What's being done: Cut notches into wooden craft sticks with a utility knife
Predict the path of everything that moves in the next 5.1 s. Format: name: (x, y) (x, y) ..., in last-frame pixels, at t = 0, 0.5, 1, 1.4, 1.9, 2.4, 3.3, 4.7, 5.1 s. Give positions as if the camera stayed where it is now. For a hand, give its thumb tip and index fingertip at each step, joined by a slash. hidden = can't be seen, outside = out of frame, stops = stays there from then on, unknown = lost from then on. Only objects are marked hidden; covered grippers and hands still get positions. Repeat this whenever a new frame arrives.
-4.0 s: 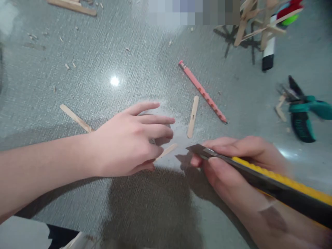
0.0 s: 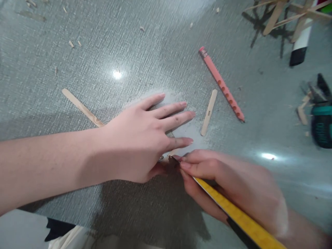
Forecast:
yellow and black utility knife: (234, 214) (230, 216) (225, 218) (235, 215) (234, 216) (232, 216) (245, 218) (234, 217) (234, 219)

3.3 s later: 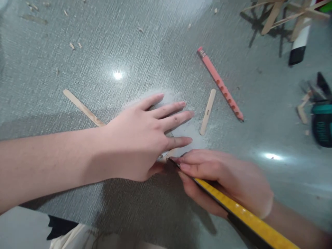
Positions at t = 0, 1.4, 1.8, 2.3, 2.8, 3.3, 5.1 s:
yellow and black utility knife: (241, 214) (230, 214) (231, 216) (223, 216) (230, 212) (222, 216) hidden
wooden craft stick: (165, 156) (165, 156) (165, 156) (165, 156) (166, 156) (167, 155) (175, 150)
left hand: (168, 168)/(190, 141) (168, 170)/(190, 142) (167, 169)/(189, 142) (166, 166)/(188, 142) (169, 167)/(189, 143) (166, 166)/(189, 143) (172, 155)/(159, 151)
right hand: (184, 167)/(185, 177) (180, 170)/(180, 178) (179, 167)/(183, 183) (179, 172)/(183, 185) (182, 166)/(183, 175) (182, 173)/(187, 189) unknown

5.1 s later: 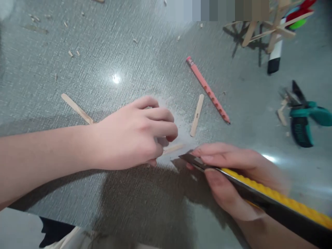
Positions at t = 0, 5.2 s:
wooden craft stick: (167, 151) (166, 170)
left hand: (164, 156)/(153, 152) (165, 159)/(148, 162)

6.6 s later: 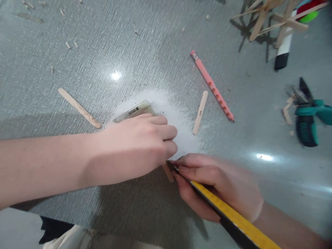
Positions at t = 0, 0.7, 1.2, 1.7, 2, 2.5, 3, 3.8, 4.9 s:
yellow and black utility knife: (231, 216) (236, 214) (227, 215) (242, 215) (253, 215) (254, 218) (260, 195) (255, 206) (254, 201)
wooden craft stick: (166, 167) (165, 167) (166, 166) (166, 167) (164, 166) (164, 167) (162, 166) (162, 169) (159, 169)
left hand: (165, 154)/(157, 158) (149, 145)/(150, 159) (150, 145)/(147, 160) (155, 147)/(157, 159) (156, 147)/(158, 158) (165, 153)/(159, 156) (158, 148)/(149, 158) (159, 151)/(156, 159) (164, 153)/(155, 160)
right hand: (181, 173)/(182, 181) (178, 171)/(180, 174) (179, 171)/(181, 178) (179, 170)/(187, 180) (182, 169)/(187, 177) (181, 173)/(185, 177) (179, 172)/(180, 176) (181, 180)/(176, 181) (181, 178)/(177, 179)

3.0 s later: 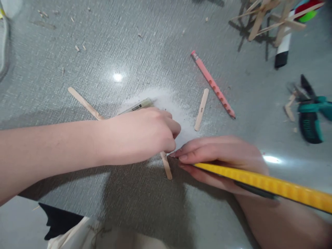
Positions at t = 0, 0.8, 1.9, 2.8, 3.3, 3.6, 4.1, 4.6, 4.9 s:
yellow and black utility knife: (259, 183) (255, 194) (254, 189) (256, 234) (237, 233) (241, 234) (271, 240) outside (331, 248)
wooden craft stick: (164, 160) (165, 164) (162, 163) (176, 174) (181, 178) (181, 180) (182, 176) (186, 177) (200, 175)
left hand: (161, 144)/(153, 153) (162, 146)/(159, 154) (167, 148)/(158, 156) (170, 158)/(162, 163) (185, 164)/(173, 163) (183, 168)/(171, 165) (173, 175)/(160, 173) (172, 170)/(166, 172) (172, 165)/(171, 174)
right hand: (182, 166)/(182, 169) (184, 173)/(179, 173) (184, 171)/(180, 172) (186, 171)/(182, 172) (192, 174)/(177, 167) (192, 169)/(180, 171) (200, 170)/(195, 171) (211, 165)/(203, 167) (220, 161)/(217, 163)

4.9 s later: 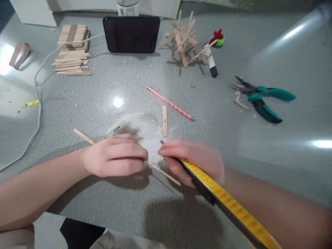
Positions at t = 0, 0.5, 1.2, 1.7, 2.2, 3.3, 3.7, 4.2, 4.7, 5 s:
yellow and black utility knife: (218, 195) (248, 144) (247, 215) (232, 204) (229, 204) (202, 182) (208, 175) (199, 194) (201, 209) (203, 219)
wooden craft stick: (157, 169) (158, 161) (161, 171) (159, 165) (160, 166) (147, 145) (146, 140) (156, 148) (152, 142) (154, 144)
left hand: (137, 165)/(141, 172) (139, 158)/(145, 165) (149, 172)/(157, 174) (146, 166)/(153, 170) (152, 163)/(153, 163) (143, 145)/(145, 137) (141, 140)/(143, 138) (147, 152)/(150, 148) (144, 150)/(148, 146) (143, 153)/(147, 151)
right hand: (167, 157)/(161, 159) (203, 117)/(194, 117) (172, 171)/(169, 168) (169, 169)/(168, 167) (171, 168)/(169, 168) (159, 156)/(157, 156) (160, 148)/(158, 146) (172, 155)/(164, 157) unknown

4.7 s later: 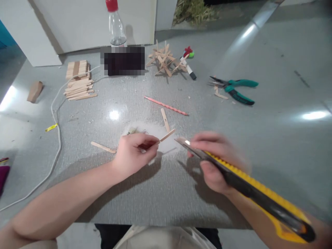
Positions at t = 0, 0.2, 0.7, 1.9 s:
yellow and black utility knife: (214, 177) (216, 182) (209, 178) (214, 185)

